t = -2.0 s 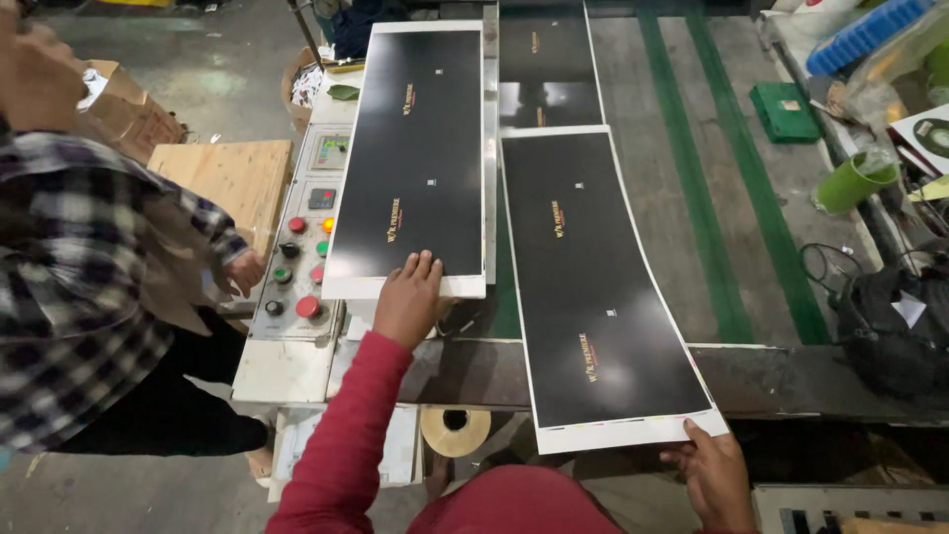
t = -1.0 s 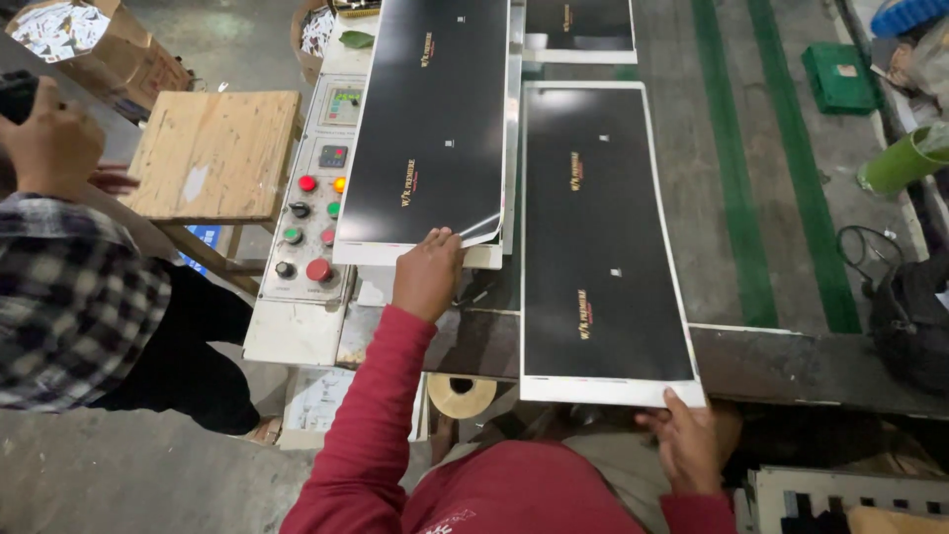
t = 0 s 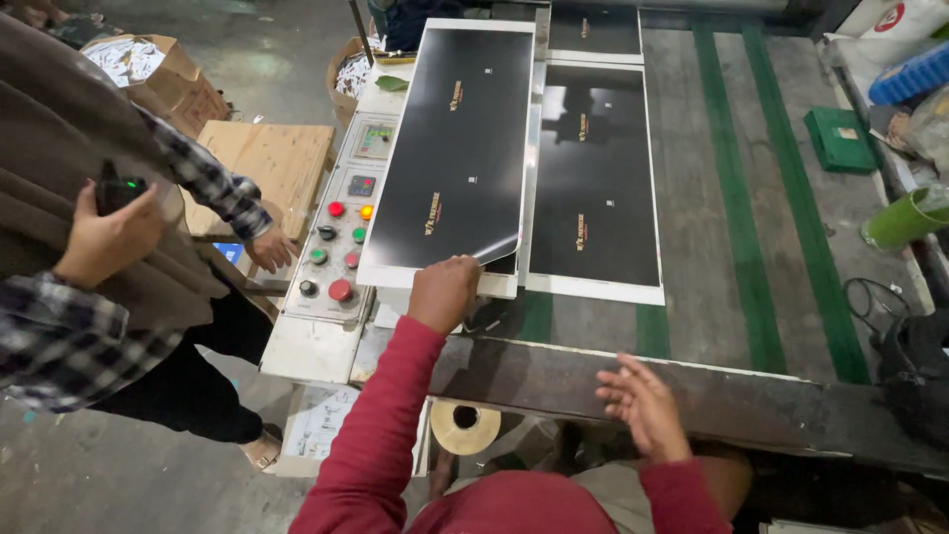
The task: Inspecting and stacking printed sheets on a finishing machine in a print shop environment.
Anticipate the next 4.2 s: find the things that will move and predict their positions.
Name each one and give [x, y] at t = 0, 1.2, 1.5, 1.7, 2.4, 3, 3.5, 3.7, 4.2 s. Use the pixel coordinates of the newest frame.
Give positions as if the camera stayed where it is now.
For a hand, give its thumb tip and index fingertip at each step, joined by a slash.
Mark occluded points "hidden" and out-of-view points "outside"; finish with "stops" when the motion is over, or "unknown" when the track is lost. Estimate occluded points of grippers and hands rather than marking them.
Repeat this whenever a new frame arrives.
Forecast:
black printed sheet with white border: [457, 148] [621, 290] [624, 298] [626, 298] [604, 253] [593, 200] [607, 87] stops
black printed sheet with white border: hidden [453, 147] [450, 152] [463, 174] [465, 183] [458, 180] [516, 213] [532, 218] [615, 253]
left hand: [476, 272]/[470, 273] [480, 298]/[464, 260] [467, 259]/[462, 252] [484, 290]/[481, 282] [478, 301]/[478, 295] [479, 302]/[477, 295] [580, 379]/[572, 349] [573, 376]/[569, 338] [490, 300]/[461, 252]
right hand: [624, 374]/[622, 353] [721, 467]/[711, 456] [713, 473]/[700, 470] [705, 470]/[695, 459] [647, 405]/[639, 399] [648, 350]/[653, 338] [601, 379]/[588, 372] [623, 377]/[616, 364] [714, 429]/[711, 415]

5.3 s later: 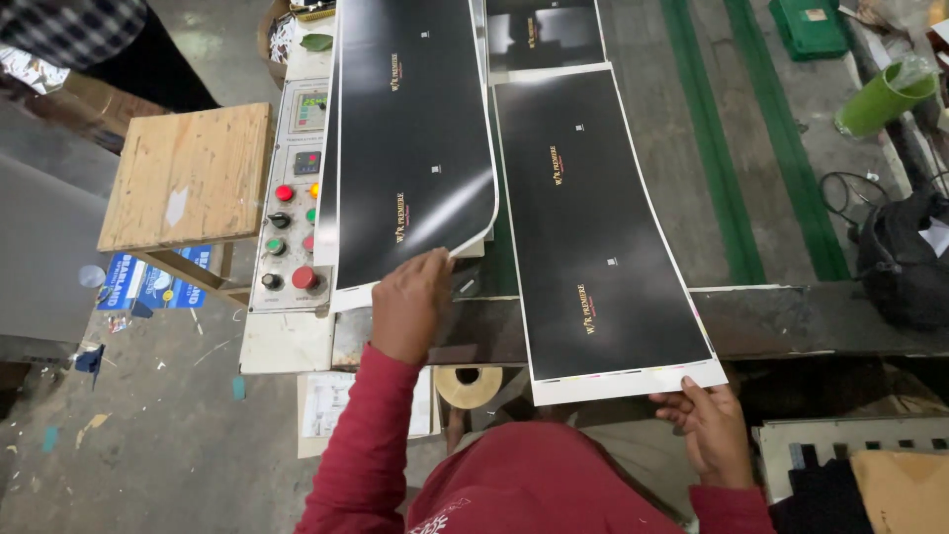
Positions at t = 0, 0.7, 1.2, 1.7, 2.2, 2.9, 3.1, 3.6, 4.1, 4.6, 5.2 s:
black printed sheet with white border: [589, 230] [568, 185] outside stops
black printed sheet with white border: [412, 141] [374, 152] [345, 131] [379, 165] [527, 157] [578, 213] [582, 219] [598, 221] [570, 199] [554, 149] outside
black printed sheet with white border: hidden hidden [239, 106] [239, 106] [239, 106] [239, 106] [374, 96] [419, 137] [403, 144] [371, 151] [444, 172]
left hand: [447, 262]/[442, 254] [449, 279]/[446, 272] [460, 282]/[456, 269] [543, 341]/[540, 318] [452, 260]/[440, 240] [442, 260]/[424, 226] [410, 220]/[405, 207] [447, 275]/[441, 270] [446, 278]/[440, 278] [448, 276]/[446, 269] [560, 336]/[552, 310]
right hand: [690, 380]/[687, 374] [643, 324]/[646, 314] [630, 322]/[627, 303] [576, 323]/[563, 326] [675, 319]/[673, 306] [691, 363]/[685, 357] [684, 372]/[679, 362] [668, 373]/[662, 362] [633, 340]/[631, 333] [628, 277]/[632, 268] [580, 325]/[564, 319]

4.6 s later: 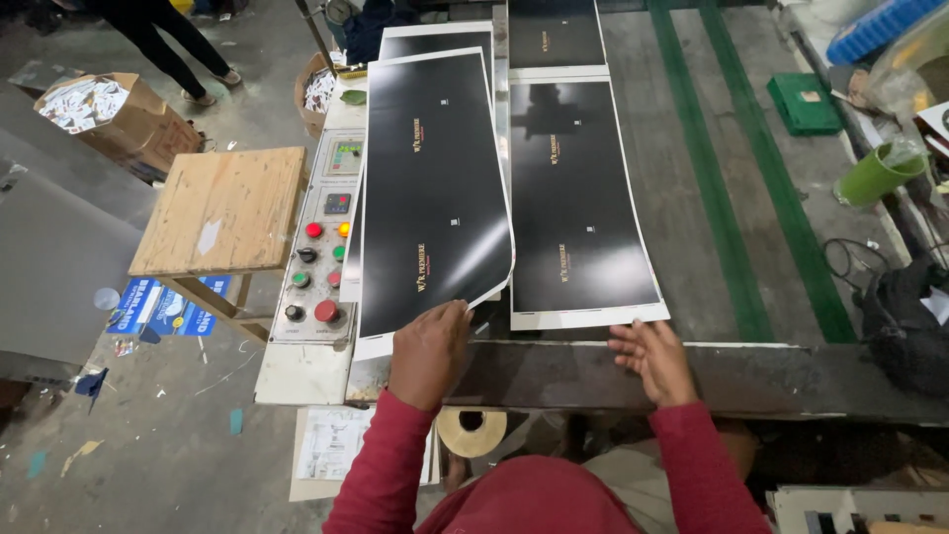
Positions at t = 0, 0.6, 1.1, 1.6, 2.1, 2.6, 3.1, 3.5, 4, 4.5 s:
black printed sheet with white border: [575, 200] [584, 69] [584, 69] [584, 69] [584, 69] [584, 69] [584, 69] [584, 69] [584, 69] hidden
black printed sheet with white border: [434, 196] [505, 217] [591, 223] [625, 271] [640, 274] [642, 272] [585, 229] [588, 58] stops
black printed sheet with white border: [434, 40] [434, 40] [434, 40] [434, 40] [431, 162] [427, 163] [436, 191] [436, 190] [498, 224] [565, 240]
black printed sheet with white border: hidden hidden hidden hidden hidden hidden [436, 46] [436, 46] [436, 46] [424, 167]
left hand: [469, 313]/[466, 306] [574, 377]/[566, 351] [475, 295]/[469, 275] [469, 310]/[449, 272] [453, 256]/[435, 271] [431, 258]/[432, 249] [466, 310]/[465, 295] [469, 311]/[473, 295] [585, 393]/[577, 359] [478, 325]/[465, 285]
right hand: [638, 324]/[641, 315] [591, 368]/[576, 361] [675, 390]/[668, 371] [706, 431]/[699, 419] [703, 432]/[697, 420] [682, 427]/[677, 413] [640, 364]/[640, 355] [643, 343]/[646, 326] [601, 373]/[587, 372] [689, 388]/[682, 375]

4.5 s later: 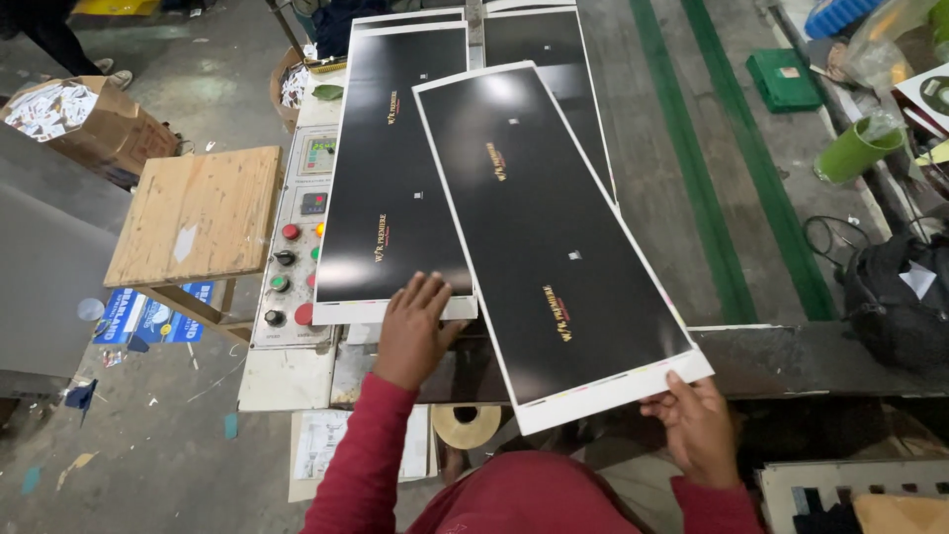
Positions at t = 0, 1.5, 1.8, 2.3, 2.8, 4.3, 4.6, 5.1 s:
black printed sheet with white border: [546, 234] [588, 261] [565, 241] [555, 197] [524, 55] stops
black printed sheet with white border: [397, 166] [422, 180] [415, 182] [406, 185] [448, 210] [581, 272] [583, 271] [576, 262]
black printed sheet with white border: hidden hidden hidden [400, 37] [400, 37] [389, 167] [403, 187] [414, 187]
left hand: [463, 323]/[447, 284] [441, 295]/[437, 286] [441, 298]/[439, 290] [441, 301]/[441, 293] [539, 347]/[531, 342] [423, 283]/[418, 270] [433, 310]/[435, 294] [445, 319]/[443, 308]
right hand: [675, 377]/[667, 365] [678, 406]/[673, 396] [642, 384]/[635, 375] [626, 319]/[630, 309] [569, 369]/[557, 349] [713, 417]/[703, 413] [701, 415]/[692, 411] [670, 406]/[666, 396]

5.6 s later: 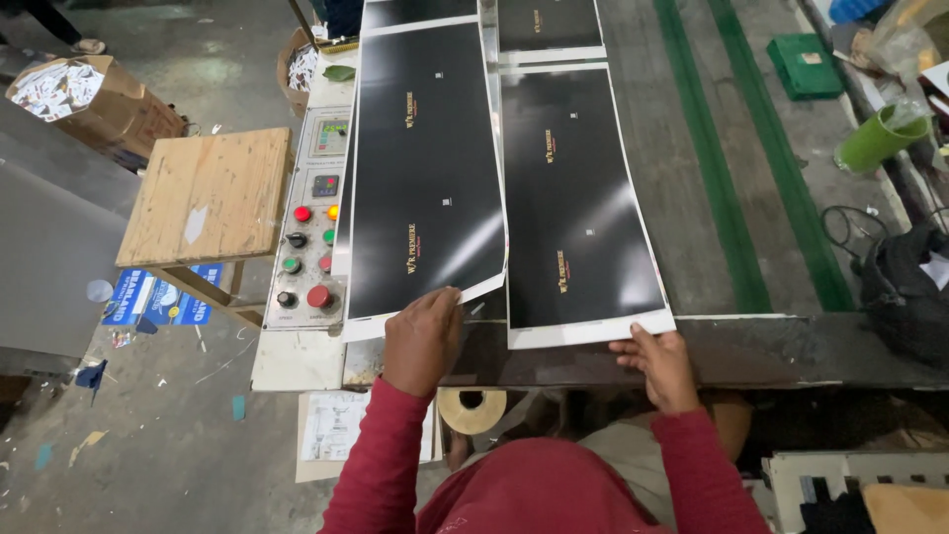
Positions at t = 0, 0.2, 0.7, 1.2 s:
black printed sheet with white border: [572, 205] [570, 191] [591, 115] [591, 115]
black printed sheet with white border: [424, 175] [426, 178] [462, 195] [529, 212]
left hand: [455, 307]/[460, 295] [455, 308]/[460, 296] [532, 340]/[529, 330] [533, 328]/[525, 301]
right hand: [637, 329]/[639, 325] [634, 302]/[636, 297] [580, 364]/[571, 340] [640, 360]/[630, 349]

